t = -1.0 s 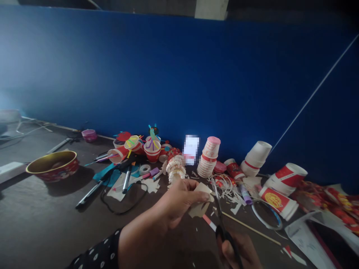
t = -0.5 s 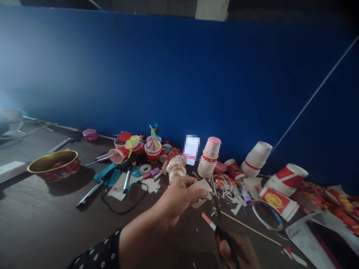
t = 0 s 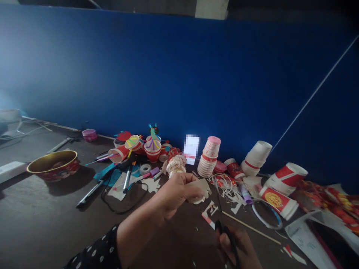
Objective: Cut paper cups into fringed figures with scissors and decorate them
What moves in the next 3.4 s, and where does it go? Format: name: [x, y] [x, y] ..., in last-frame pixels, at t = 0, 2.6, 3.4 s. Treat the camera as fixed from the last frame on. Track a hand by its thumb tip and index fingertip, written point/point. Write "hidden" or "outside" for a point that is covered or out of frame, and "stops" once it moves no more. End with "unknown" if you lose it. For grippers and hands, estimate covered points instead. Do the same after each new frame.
left hand: [206, 193]/[200, 189] [207, 194]/[206, 194] [209, 195]/[205, 194]

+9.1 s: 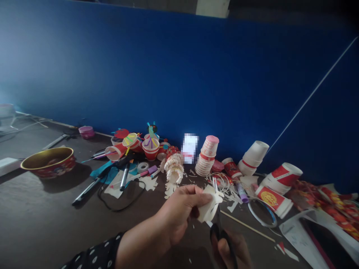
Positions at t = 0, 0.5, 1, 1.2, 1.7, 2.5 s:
cream-white paper cup piece: [209, 203] [206, 199] [201, 192] [200, 192] [200, 196] [204, 196]
left hand: [213, 196]/[202, 198] [211, 194]/[202, 195] [205, 190]/[201, 189] [205, 193]/[203, 191] [204, 199]/[203, 196] [206, 200]/[203, 195]

